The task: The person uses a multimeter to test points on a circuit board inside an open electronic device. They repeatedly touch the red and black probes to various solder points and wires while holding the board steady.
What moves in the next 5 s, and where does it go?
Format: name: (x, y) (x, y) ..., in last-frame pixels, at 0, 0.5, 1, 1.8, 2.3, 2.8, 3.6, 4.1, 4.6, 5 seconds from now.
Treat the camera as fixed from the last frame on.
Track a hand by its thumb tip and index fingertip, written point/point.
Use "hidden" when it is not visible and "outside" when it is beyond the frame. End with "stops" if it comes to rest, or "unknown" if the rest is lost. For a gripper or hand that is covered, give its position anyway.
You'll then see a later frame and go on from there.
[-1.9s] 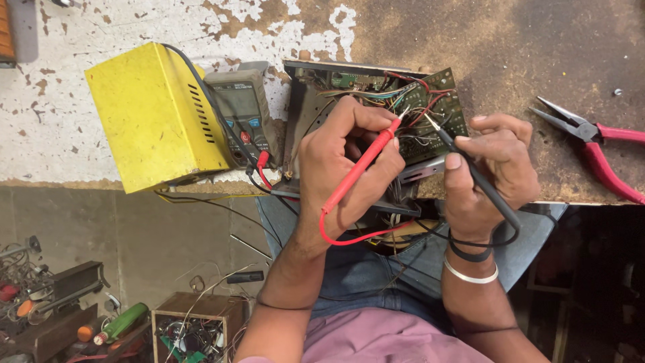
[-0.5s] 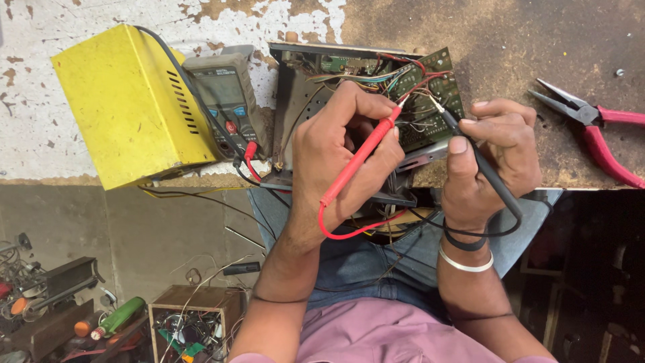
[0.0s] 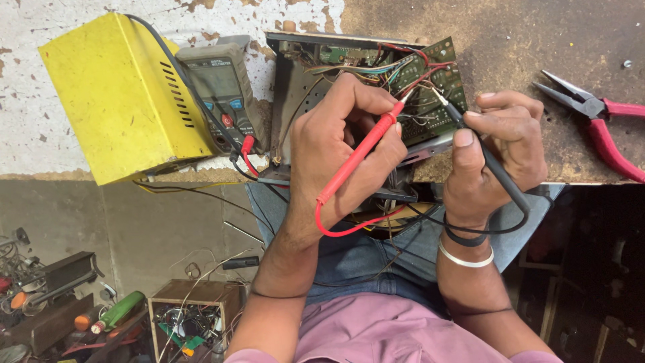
red multimeter probe: (361, 151) (362, 154) (371, 149) (364, 130) (367, 126) (367, 124) (377, 122) (387, 120) (381, 123) (369, 133)
black multimeter probe: (487, 156) (482, 149) (498, 159) (502, 158) (500, 159) (500, 159) (505, 143) (493, 123) (500, 140) (498, 166)
left hand: (397, 128)/(384, 110) (402, 133)/(383, 114) (405, 127)/(393, 112) (405, 113)/(397, 90) (405, 109)/(406, 82) (404, 107)/(407, 80) (402, 113)/(409, 85) (407, 117)/(412, 86) (403, 116)/(408, 85) (396, 116)/(405, 85)
right hand: (459, 123)/(472, 120) (448, 120)/(467, 112) (478, 125)/(491, 119) (478, 122)/(486, 120) (480, 123)/(488, 120) (480, 122)/(487, 119) (496, 127)/(493, 115) (496, 131)/(489, 112) (496, 131)/(495, 118) (481, 134)/(492, 132)

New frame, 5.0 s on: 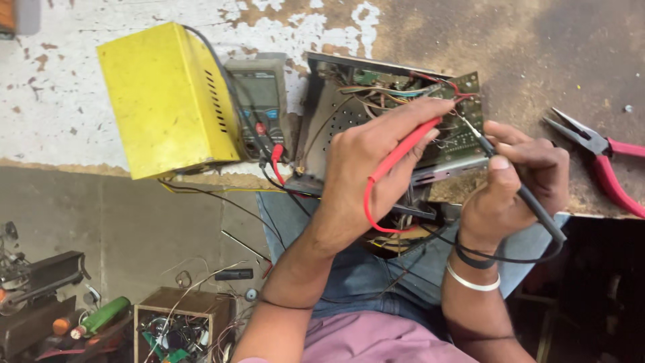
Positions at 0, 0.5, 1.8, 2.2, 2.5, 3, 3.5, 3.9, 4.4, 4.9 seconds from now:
red multimeter probe: (407, 145) (413, 145) hidden (400, 108) (344, 150) (363, 150) (356, 151) (346, 166) (367, 164) (364, 167)
black multimeter probe: (517, 185) (524, 185) hidden (518, 195) (489, 208) (483, 192) (499, 204) (487, 197) stops
left hand: (434, 131)/(444, 105) (439, 133)/(455, 97) (506, 151)/(517, 120) (392, 134)/(398, 106) (374, 142)/(377, 112) (398, 136)/(406, 102) (388, 134)/(387, 113) (379, 151)/(384, 134) (397, 157)/(400, 138) (398, 156)/(402, 136)
right hand: (503, 154)/(512, 154) (509, 152)/(515, 152) (470, 165)/(464, 161) (498, 165)/(511, 154) (465, 163)/(472, 154) (463, 154)/(468, 156) (484, 178)/(489, 168) (466, 174)/(468, 163) (462, 164)/(464, 159) (464, 162)/(466, 158)

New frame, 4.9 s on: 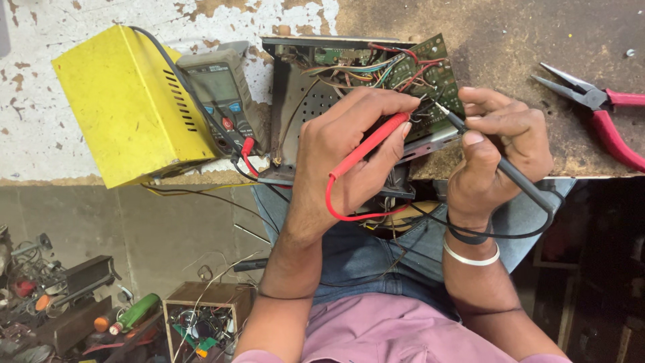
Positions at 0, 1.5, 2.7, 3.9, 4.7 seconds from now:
left hand: (405, 126)/(408, 104) (406, 130)/(406, 108) (406, 129)/(405, 110) (399, 139)/(400, 107) (407, 129)/(404, 109)
right hand: (478, 126)/(480, 122) (477, 128)/(483, 121) (475, 129)/(484, 126) (487, 120)/(494, 121) (485, 126)/(492, 129)

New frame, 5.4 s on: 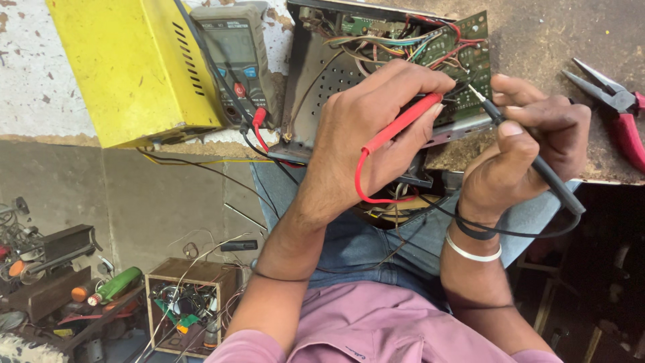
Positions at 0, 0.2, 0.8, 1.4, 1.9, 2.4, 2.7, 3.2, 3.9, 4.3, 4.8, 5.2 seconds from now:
black multimeter probe: (532, 157) (538, 156) (534, 161) (550, 127) (540, 160) (537, 157) (536, 157) (535, 155) stops
right hand: (523, 119)/(524, 120) (533, 122)/(533, 123) (537, 136)/(530, 123) (550, 100)/(559, 80) (520, 117)/(537, 115) (513, 112)/(530, 112) (510, 114)/(528, 115) (506, 104)/(527, 112) (505, 103)/(526, 116) (510, 104)/(529, 115) stops

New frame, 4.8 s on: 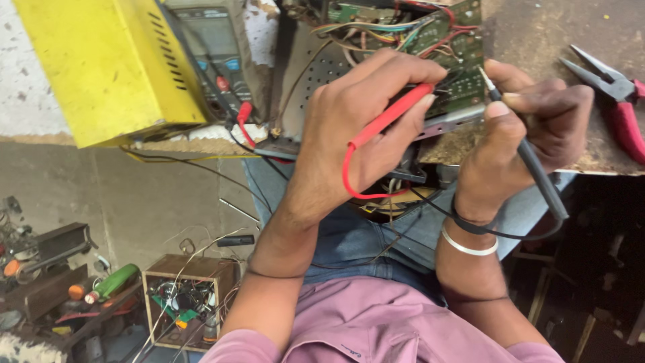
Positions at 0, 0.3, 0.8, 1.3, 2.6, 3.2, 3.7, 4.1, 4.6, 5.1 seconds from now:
black multimeter probe: (525, 149) (522, 148) (519, 147) (531, 161) (522, 156) (521, 157) (512, 154) (517, 155) (528, 157) (524, 156)
left hand: (427, 102)/(429, 79) (419, 106)/(421, 78) (412, 117)/(419, 75) (424, 98)/(423, 79) stops
right hand: (504, 95)/(523, 110) (502, 95)/(521, 108) (498, 94)/(519, 103) (498, 119)/(515, 118) (492, 114)/(505, 112) (493, 114)/(506, 114) (486, 106)/(500, 93) (488, 105)/(505, 105) (503, 114)/(521, 116) (502, 111)/(517, 110)

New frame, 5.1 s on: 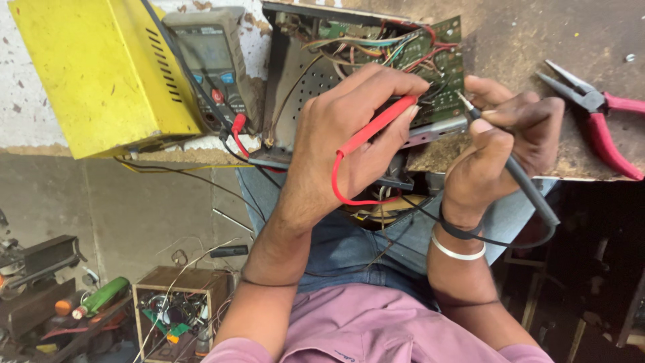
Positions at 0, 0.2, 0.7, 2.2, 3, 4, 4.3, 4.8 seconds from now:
red multimeter probe: (379, 122) (378, 121) (382, 118) (388, 116) (388, 114) (387, 118) (391, 117) (395, 114)
black multimeter probe: (510, 163) (509, 161) (517, 162) (513, 153) (514, 152) (514, 154) (519, 152) (525, 153)
left hand: (410, 112)/(414, 90) (411, 111)/(417, 83) (415, 108)/(422, 79) (425, 109)/(431, 79) (428, 107)/(435, 79) (428, 109)/(436, 81) (427, 110)/(435, 79) (431, 105)/(439, 75)
right hand: (488, 120)/(502, 120) (484, 120)/(499, 117) (489, 125)/(505, 117) (490, 115)/(503, 113) (489, 112)/(503, 108) (489, 115)/(504, 109) (490, 111)/(506, 106) (499, 109)/(514, 102)

